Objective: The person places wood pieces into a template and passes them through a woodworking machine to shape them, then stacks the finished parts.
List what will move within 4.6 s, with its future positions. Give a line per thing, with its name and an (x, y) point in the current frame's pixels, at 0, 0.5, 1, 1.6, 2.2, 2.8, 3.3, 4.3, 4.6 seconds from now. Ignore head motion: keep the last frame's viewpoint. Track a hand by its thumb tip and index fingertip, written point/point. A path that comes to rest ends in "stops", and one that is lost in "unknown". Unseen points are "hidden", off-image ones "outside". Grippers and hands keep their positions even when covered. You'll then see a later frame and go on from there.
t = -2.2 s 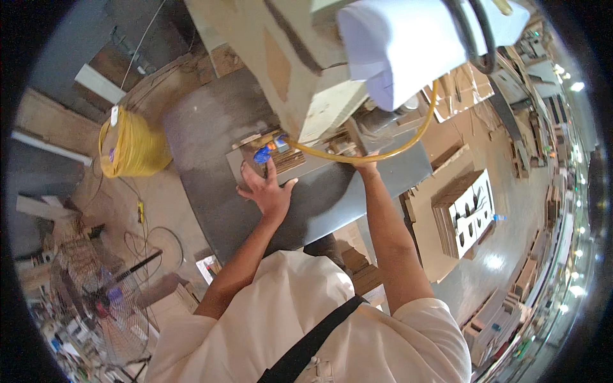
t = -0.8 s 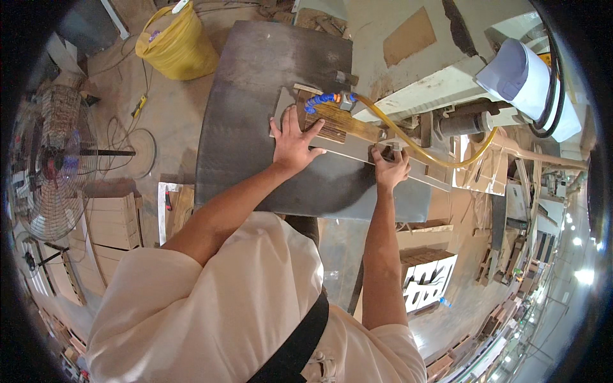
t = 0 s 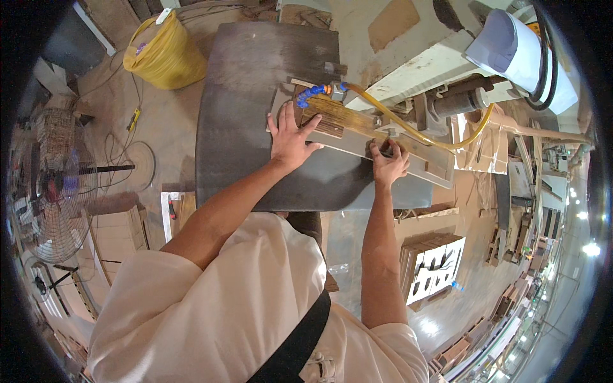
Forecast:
flat template jig with wooden stop blocks: (354, 144) (353, 146) (353, 149) (352, 152) (343, 173) (348, 181) (354, 183) (351, 175) (351, 174)
long yellow-brown wooden plank: (360, 124) (361, 127) (363, 131) (364, 134) (359, 161) (355, 162) (361, 166) (356, 159) (358, 159)
thin wooden offcut strip: hidden hidden hidden hidden (408, 141) (385, 128) (472, 207) (435, 219) (438, 214)
left hand: (320, 146)/(320, 117) (319, 147)/(319, 118) (318, 148)/(320, 118) (317, 150)/(321, 120) (295, 164)/(297, 130) (286, 177)/(275, 137) (279, 174)/(271, 135) (278, 171)/(267, 132) (281, 171)/(267, 132)
right hand: (373, 148)/(390, 141) (371, 150)/(389, 145) (370, 152)/(388, 148) (369, 158)/(387, 155) (346, 185)/(368, 175) (401, 148)/(408, 142) (451, 224)/(443, 227) (436, 231)/(431, 239) (440, 218)/(437, 221)

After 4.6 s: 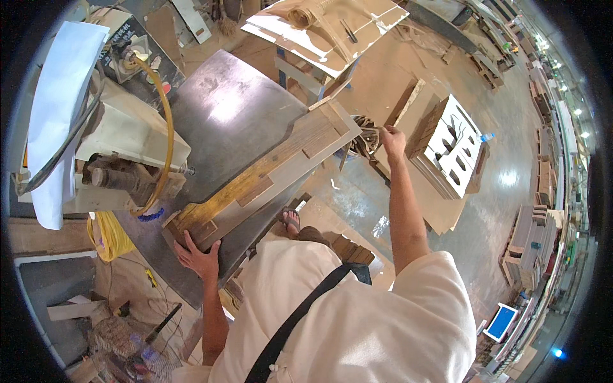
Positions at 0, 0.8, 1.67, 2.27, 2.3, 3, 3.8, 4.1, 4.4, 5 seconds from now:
flat template jig with wooden stop blocks: (266, 186) (260, 196) (223, 257) (213, 249) (213, 248) (226, 241) (255, 247) (258, 247) (259, 244) (261, 240)
long yellow-brown wooden plank: (259, 171) (250, 181) (211, 246) (198, 238) (198, 237) (211, 236) (238, 244) (240, 243) (241, 241) (244, 238)
left hand: (218, 240)/(184, 231) (220, 243)/(187, 233) (212, 299)/(182, 299) (213, 300)/(184, 305) (213, 300)/(184, 305) (240, 300)/(213, 309) (285, 295)/(261, 303) (289, 293)/(265, 302) (290, 292)/(267, 301) (293, 290)/(269, 300)
right hand: (380, 126)/(385, 129) (330, 133)/(334, 122) (251, 205)/(252, 172) (227, 188)/(221, 157) (226, 187)/(220, 157) (233, 171)/(219, 143) (232, 152)/(211, 133) (232, 151)/(210, 131) (234, 148)/(211, 128) (232, 143)/(210, 126)

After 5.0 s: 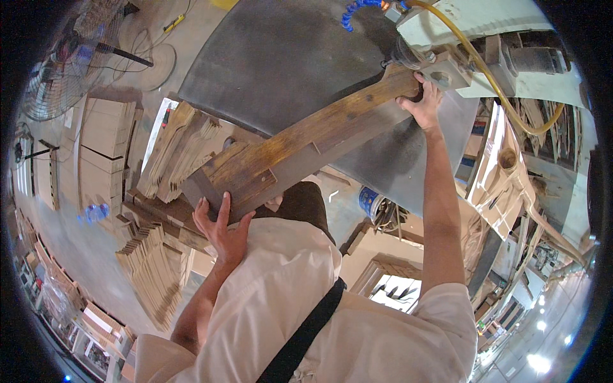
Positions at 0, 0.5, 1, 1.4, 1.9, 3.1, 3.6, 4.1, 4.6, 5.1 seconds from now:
flat template jig with wooden stop blocks: (305, 159) (306, 158) (308, 155) (306, 142) (306, 115) (379, 122) (367, 133) (361, 135) (361, 137) (355, 141)
long yellow-brown wooden plank: (301, 135) (302, 135) (304, 132) (304, 117) (310, 90) (397, 111) (389, 124) (383, 130) (383, 132) (375, 137)
left hand: (249, 216)/(227, 194) (250, 216)/(227, 194) (253, 214)/(229, 191) (249, 198)/(227, 173) (241, 146)/(227, 114) (336, 67)/(359, 32) (338, 70)/(361, 39) (338, 70)/(357, 43) (338, 71)/(356, 43) (331, 75)/(353, 46)
right hand: (400, 99)/(416, 74) (401, 99)/(418, 74) (403, 94)/(414, 80) (399, 88)/(407, 88) (414, 100)/(423, 96) (407, 198)/(427, 215) (383, 216)/(398, 238) (373, 221)/(387, 244) (369, 223)/(382, 245) (358, 229)/(370, 252)

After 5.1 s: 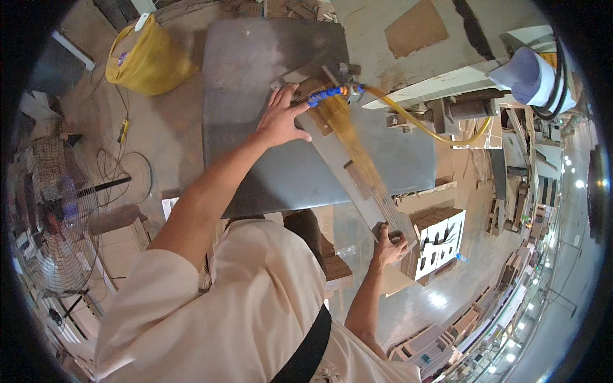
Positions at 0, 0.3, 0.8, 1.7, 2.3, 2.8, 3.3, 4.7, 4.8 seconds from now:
flat template jig with wooden stop blocks: (351, 172) (319, 188) (274, 184) (304, 186) stops
long yellow-brown wooden plank: (363, 161) (326, 169) (287, 166) (296, 170) (306, 195) (336, 243) (336, 312) (244, 356) (244, 356)
left hand: (308, 137)/(311, 103) (265, 157)/(258, 130) (217, 158)/(208, 127) (224, 152)/(227, 137) (233, 157)/(236, 145) (282, 212)/(302, 199) (328, 280)/(342, 270) (304, 222)/(299, 216) (309, 226)/(305, 220)
right hand: (384, 226)/(401, 235) (374, 227)/(395, 228) (349, 202)/(371, 193) (357, 204)/(389, 195) (359, 223)/(377, 227) (365, 279)/(361, 275) (346, 316)/(344, 309) (242, 355)/(239, 361) (242, 353)/(238, 361)

